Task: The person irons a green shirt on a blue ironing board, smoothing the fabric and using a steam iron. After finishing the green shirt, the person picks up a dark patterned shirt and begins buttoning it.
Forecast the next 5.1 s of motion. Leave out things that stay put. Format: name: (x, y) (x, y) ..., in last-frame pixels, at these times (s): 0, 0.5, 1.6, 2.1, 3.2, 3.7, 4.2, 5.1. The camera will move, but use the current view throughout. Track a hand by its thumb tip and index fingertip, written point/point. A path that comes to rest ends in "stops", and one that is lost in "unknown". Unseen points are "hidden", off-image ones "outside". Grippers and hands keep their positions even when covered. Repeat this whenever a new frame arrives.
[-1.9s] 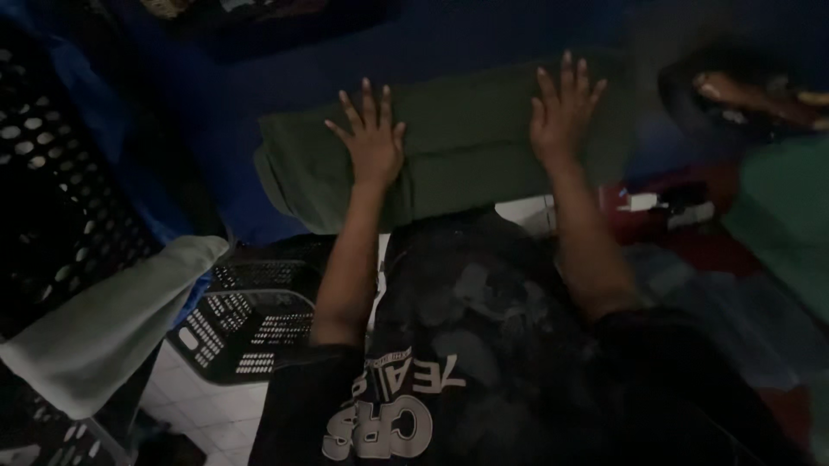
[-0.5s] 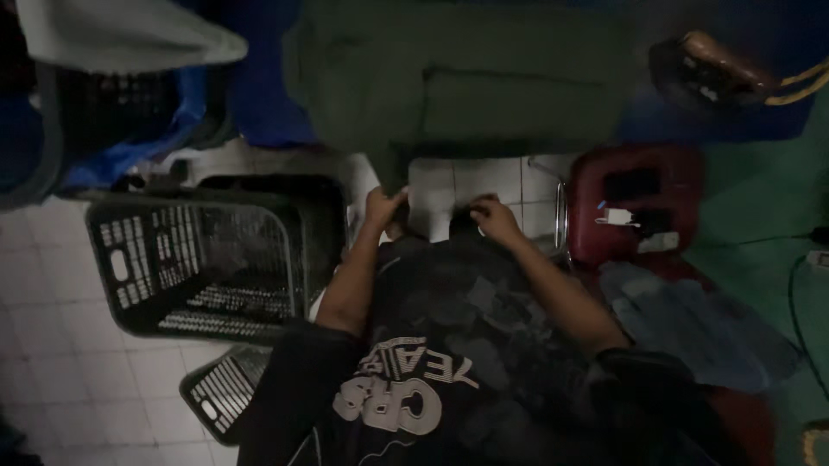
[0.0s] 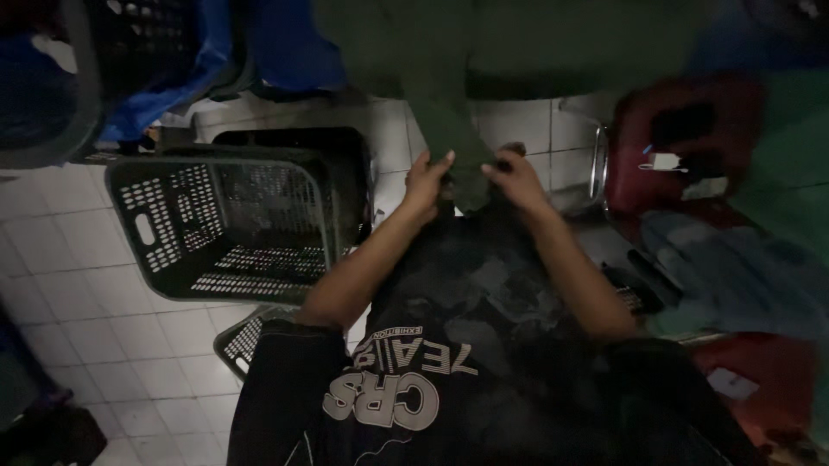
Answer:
green long-sleeved shirt: (499, 45) (501, 48) outside (514, 23) (505, 27) (507, 16) (501, 21) (493, 28)
left hand: (452, 150)/(452, 148) (473, 168)/(455, 141) outside outside (506, 5)/outside (501, 3)/outside (500, 4)/outside outside
right hand: (483, 169)/(485, 164) (504, 148)/(513, 118) (540, 118)/(510, 93) (674, 7)/outside outside outside (643, 6)/(647, 3) outside

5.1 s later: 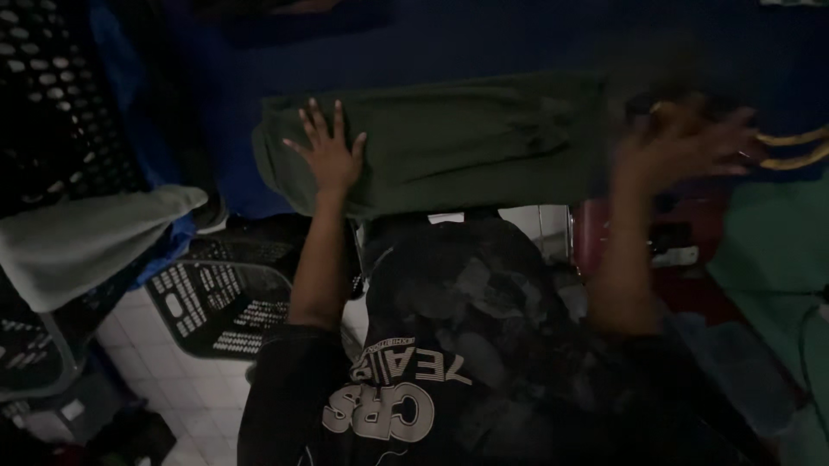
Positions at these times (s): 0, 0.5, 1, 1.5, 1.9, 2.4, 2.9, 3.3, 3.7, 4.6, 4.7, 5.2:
green long-sleeved shirt: (434, 142) (434, 142) (430, 148) (420, 152) (420, 158) (384, 166) (384, 166) (384, 166) (384, 166) (422, 156) (421, 151) (411, 198)
steam iron with wooden handle: (693, 132) (706, 125) (548, 157) (564, 149) (538, 152) (511, 137) (331, 147) (366, 137) (578, 149) (678, 153) stops
left hand: (365, 130)/(335, 98) (337, 126)/(314, 95) (306, 117)/(296, 104) (288, 105)/(288, 101) (299, 114)/(292, 109) (300, 131)/(279, 109) (306, 199)/(277, 191) (301, 208)/(278, 191) (313, 210)/(278, 190) (323, 204)/(297, 179) (342, 209)/(318, 187) (320, 245)/(283, 231)
right hand: (650, 107)/(700, 94) (682, 131)/(716, 93) (558, 161)/(573, 133) (565, 127)/(593, 98) (543, 116)/(548, 92) (511, 107)/(527, 76) (326, 138)/(321, 103) (367, 132)/(362, 94) (581, 137)/(603, 116) (549, 188)/(556, 177) (536, 199)/(540, 187) (565, 222)/(577, 204)

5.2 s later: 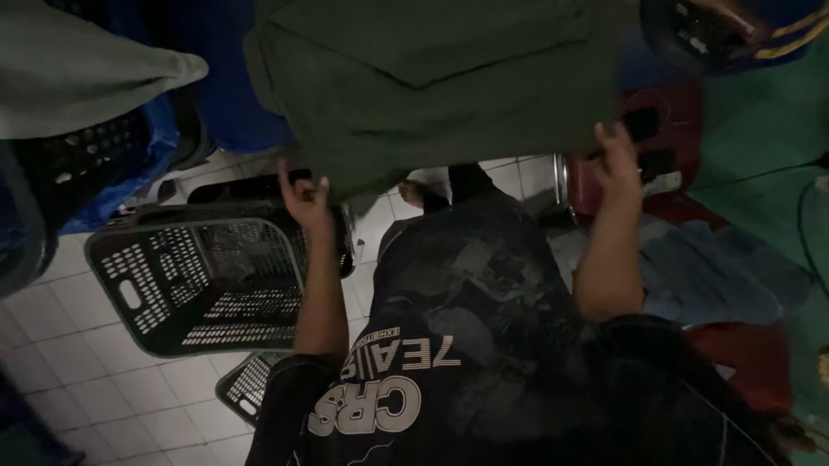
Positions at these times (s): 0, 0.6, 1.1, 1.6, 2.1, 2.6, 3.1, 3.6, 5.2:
green long-sleeved shirt: (440, 84) (446, 30) (433, 48) (453, 33) (442, 42) (431, 28) (436, 33) (441, 24) (437, 39)
left hand: (325, 170)/(279, 157) (325, 69)/(258, 61) (338, 132)/(316, 128) (262, 24)/(254, 17) (344, 82)/(309, 43) (332, 105)/(331, 78) (315, 90)/(286, 78) stops
right hand: (591, 115)/(596, 104) (545, 15)/outside (541, 27)/(547, 2) (534, 37)/(549, 18) (539, 36)/(558, 5) outside unknown

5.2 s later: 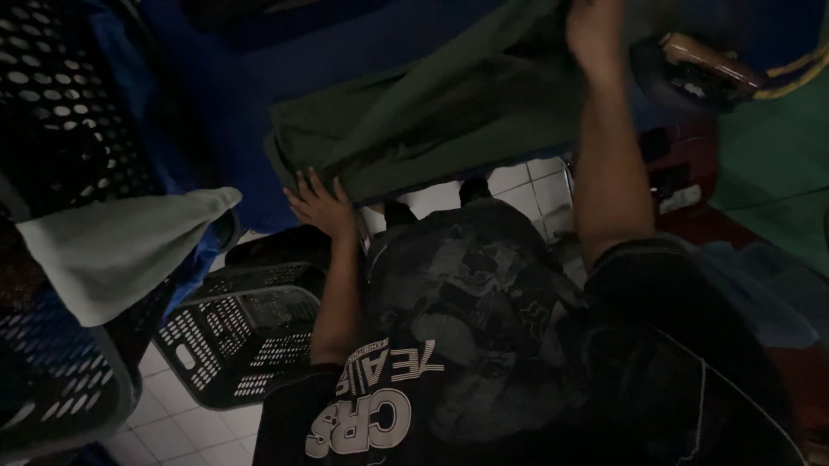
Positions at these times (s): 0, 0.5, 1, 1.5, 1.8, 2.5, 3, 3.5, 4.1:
green long-sleeved shirt: (440, 110) (440, 114) (437, 119) (428, 118) (437, 124) (434, 127) (428, 135) (430, 139) (432, 129)
steam iron with wooden handle: (697, 73) (697, 73) (697, 73) (697, 73) (697, 73) hidden hidden hidden (678, 75)
left hand: (334, 167)/(306, 158) (349, 172)/(340, 162) (426, 165)/(411, 139) (337, 177)/(325, 159) (328, 191)/(330, 178) (397, 150)/(393, 123) (403, 150)/(405, 130) (418, 149)/(401, 110) (340, 189)/(313, 172)

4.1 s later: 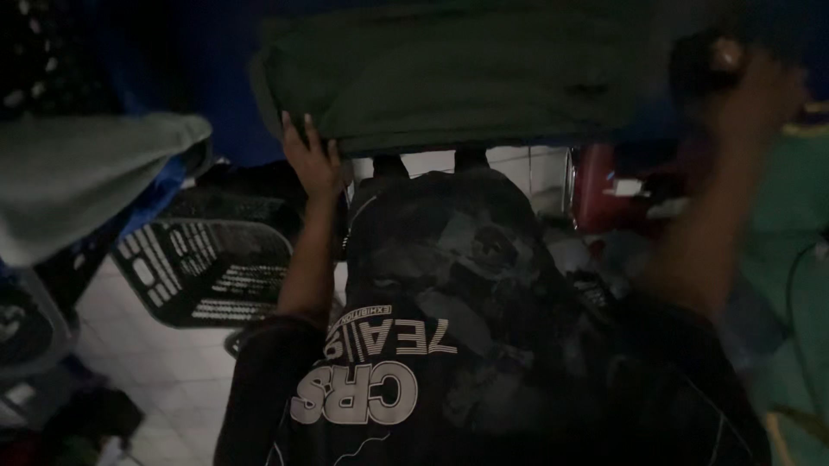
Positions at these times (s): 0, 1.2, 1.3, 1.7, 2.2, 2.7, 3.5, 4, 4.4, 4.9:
green long-sleeved shirt: (447, 80) (452, 64) (452, 64) (481, 56) (481, 56) (481, 56) (481, 56) (481, 56) (474, 62) (481, 62)
steam iron with wooden handle: (725, 80) (499, 82) (515, 67) (452, 95) (391, 98) (549, 45) (586, 65) (765, 35) stops
left hand: (333, 128)/(304, 103) (321, 120)/(316, 113) (323, 119)/(318, 112) (327, 107)/(272, 106) (312, 117)/(286, 109) (282, 116)/(287, 109) (434, 72)/(428, 35) (394, 76)/(394, 51) (455, 120)/(468, 89) (452, 109)/(469, 94)
right hand: (727, 85)/(762, 44) (518, 87)/(509, 35) (527, 69)/(530, 13) (472, 95)/(456, 48) (414, 107)/(383, 68) (554, 45)/outside (579, 67)/(589, 15) (763, 32)/outside (651, 44)/(738, 28) (639, 26)/(684, 7)

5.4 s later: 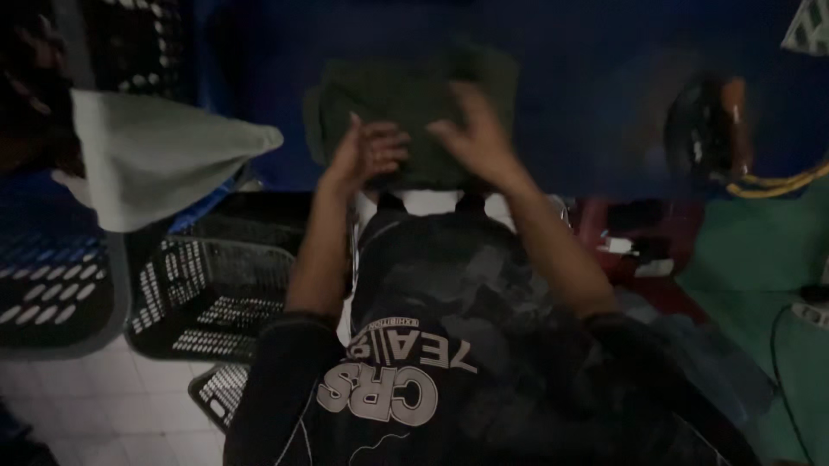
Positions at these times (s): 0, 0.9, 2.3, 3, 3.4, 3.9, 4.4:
green long-sleeved shirt: (417, 119) (412, 127) (469, 123) stops
steam iron with wooden handle: (712, 132) (712, 132) (712, 132) (700, 129) (679, 125) (551, 117) (439, 82)
left hand: (356, 111)/(393, 122) (401, 137)/(392, 101) (470, 139)/(472, 115) (448, 114)/(432, 80) (428, 132)/(419, 100) (380, 142)/(352, 119) (344, 139)/(334, 123)
right hand: (440, 129)/(451, 88) (446, 117)/(452, 83) (505, 103)/(522, 65) (707, 119)/(750, 91) (673, 111)/(690, 96) (538, 90)/(551, 62) (420, 67)/(425, 34)

